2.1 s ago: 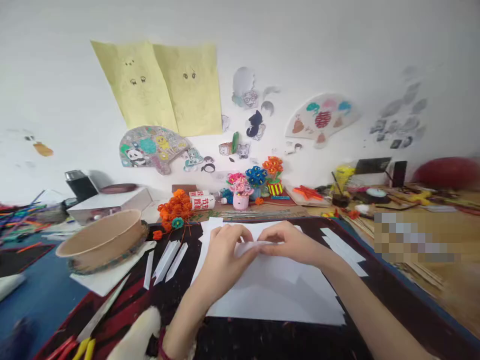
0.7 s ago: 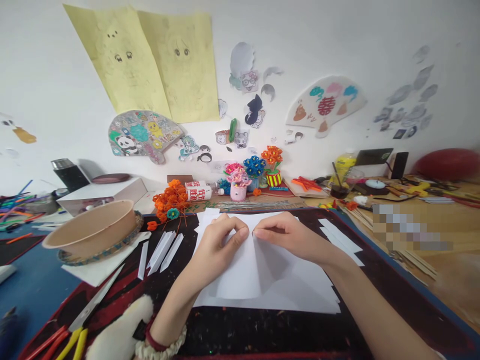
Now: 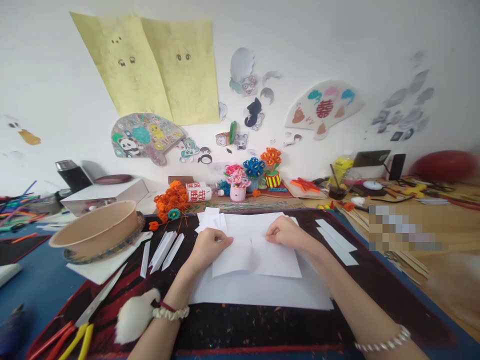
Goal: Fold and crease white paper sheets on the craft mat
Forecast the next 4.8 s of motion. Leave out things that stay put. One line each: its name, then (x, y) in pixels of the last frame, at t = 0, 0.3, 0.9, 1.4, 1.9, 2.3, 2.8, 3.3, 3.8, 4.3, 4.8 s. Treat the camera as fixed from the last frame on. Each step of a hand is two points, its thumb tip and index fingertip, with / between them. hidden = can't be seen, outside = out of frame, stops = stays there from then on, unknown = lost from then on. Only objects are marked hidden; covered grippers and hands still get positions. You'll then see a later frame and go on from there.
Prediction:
white paper square: (232, 255) (231, 255) (231, 252) (231, 251) (230, 252) (224, 250) (219, 231) (226, 216) (232, 221) (239, 219) (243, 220)
white paper square: (275, 256) (275, 253) (273, 247) (271, 240) (271, 243) (270, 245) (270, 243) (271, 253) (283, 223) (266, 226) (258, 222)
left hand: (234, 240)/(229, 250) (232, 240)/(228, 245) (226, 243)/(222, 245) (224, 243)/(219, 244) (216, 248)/(216, 237) (209, 250)/(210, 240) (206, 225)/(206, 228) (215, 220)/(211, 217) (220, 226)/(215, 223) (230, 225)/(225, 227) (239, 235)/(233, 235)
right hand: (269, 241)/(269, 244) (268, 239)/(267, 239) (278, 239)/(269, 231) (278, 232)/(270, 223) (253, 236)/(248, 225) unknown

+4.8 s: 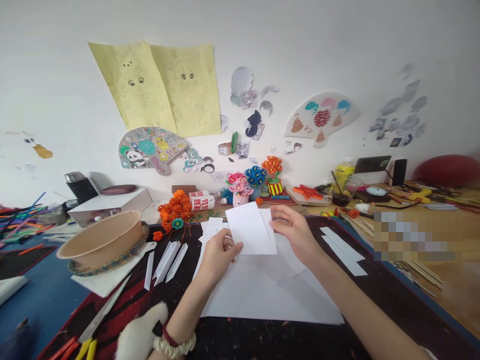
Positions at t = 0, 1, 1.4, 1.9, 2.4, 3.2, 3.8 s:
white paper square: (247, 229) (240, 225) (234, 221) (244, 223) (247, 230) (253, 239) (251, 239)
white paper square: (263, 231) (252, 247) (252, 247) (252, 247) (252, 247) hidden hidden
white paper square: (287, 261) (287, 261) (284, 275) (254, 225) (258, 228) (261, 238) (259, 239)
left hand: (244, 244)/(238, 244) (233, 236)/(228, 251) (230, 231)/(224, 247) (239, 230)/(238, 251) (247, 235)/(235, 251) (243, 233)/(243, 243) (241, 231)/(239, 247)
right hand: (269, 222)/(270, 211) (275, 243)/(274, 237) (284, 276)/(289, 267) (263, 224)/(268, 228) (257, 230)/(269, 232) (255, 234)/(250, 228) (255, 231)/(252, 240)

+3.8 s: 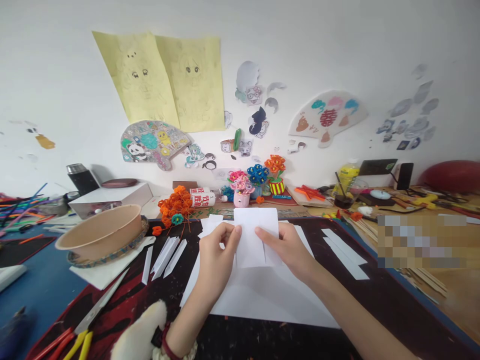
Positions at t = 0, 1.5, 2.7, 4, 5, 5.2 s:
white paper square: (251, 237) (254, 235) (253, 245) stops
white paper square: (260, 237) (264, 235) (261, 241) (261, 243) (263, 246) (263, 246)
left hand: (242, 228)/(238, 245) (248, 233)/(240, 250) (245, 233)/(229, 250) (246, 232)/(231, 251) (245, 232)/(244, 244) (244, 230)/(242, 246)
right hand: (256, 229)/(252, 238) (254, 233)/(252, 232) (251, 244)/(244, 234) (256, 226)/(256, 237) (259, 229)/(253, 230) (258, 229)/(254, 233)

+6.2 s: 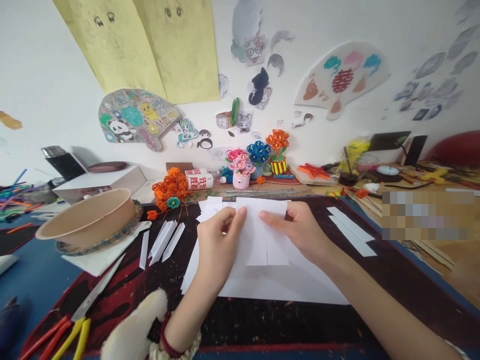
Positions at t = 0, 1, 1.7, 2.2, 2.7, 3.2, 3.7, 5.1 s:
white paper square: (253, 231) (257, 234) (258, 229) (265, 222) (266, 221) (269, 219) (269, 219) (268, 213)
white paper square: (269, 231) (267, 233) (267, 229) (272, 222) (273, 222) (275, 219) (275, 219) (269, 213)
left hand: (245, 211)/(240, 233) (241, 207)/(242, 223) (250, 212)/(247, 229) (266, 224)/(257, 240) (267, 225)/(255, 239) (253, 214)/(246, 245) (259, 223)/(251, 238) (255, 218)/(247, 236)
right hand: (260, 214)/(266, 225) (261, 214)/(259, 221) (265, 210)/(265, 220) (269, 202)/(272, 215) (270, 202)/(271, 213) (272, 201)/(272, 210) (272, 200)/(272, 209) (266, 210)/(269, 222)

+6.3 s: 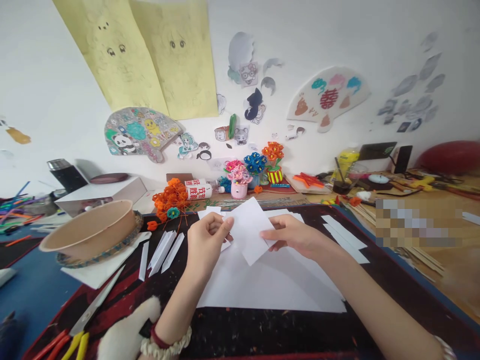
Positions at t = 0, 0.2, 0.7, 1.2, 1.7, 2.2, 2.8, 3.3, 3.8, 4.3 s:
white paper square: (251, 230) (247, 225) (249, 217) (245, 226) (244, 222) (246, 226) (248, 236) (253, 240) (251, 243) (251, 238)
white paper square: (251, 230) (248, 225) (249, 217) (246, 226) (246, 222) (247, 226) (249, 236) (253, 240) (252, 243) (251, 238)
left hand: (236, 219)/(229, 231) (230, 216)/(225, 227) (234, 222)/(231, 229) (229, 229)/(225, 236) (229, 229)/(231, 228) (222, 232)/(236, 232) (227, 243)/(240, 248) (229, 249)/(242, 253) (241, 259)/(245, 256) (239, 238)/(235, 249)
right hand: (259, 236)/(255, 236) (253, 241)/(254, 242) (261, 224)/(262, 227) (260, 227)/(270, 235) (262, 223)/(264, 229) (266, 226)/(262, 233) (270, 239)/(269, 248) (278, 245)/(273, 253) (263, 254)/(264, 253) (260, 239)/(279, 253)

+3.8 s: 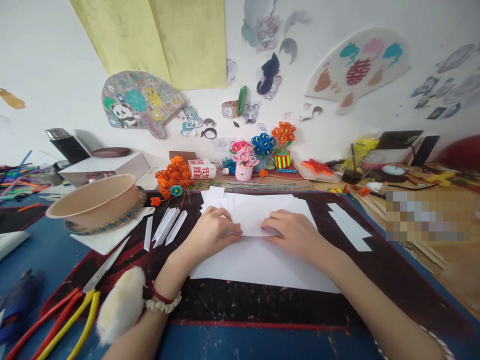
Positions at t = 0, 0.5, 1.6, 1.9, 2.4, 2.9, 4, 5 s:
left hand: (242, 238)/(246, 236) (242, 218)/(236, 228) (243, 223)/(250, 216) (250, 235)/(259, 229) (246, 238)/(257, 229) (248, 237)/(257, 231) (247, 239)/(259, 232) (248, 239)/(261, 232)
right hand: (264, 235)/(265, 234) (262, 222)/(280, 235) (261, 225)/(265, 219) (262, 225)/(265, 220) (264, 223)/(264, 218) (261, 230)/(263, 221) (268, 224)/(265, 221) (266, 227)/(264, 221)

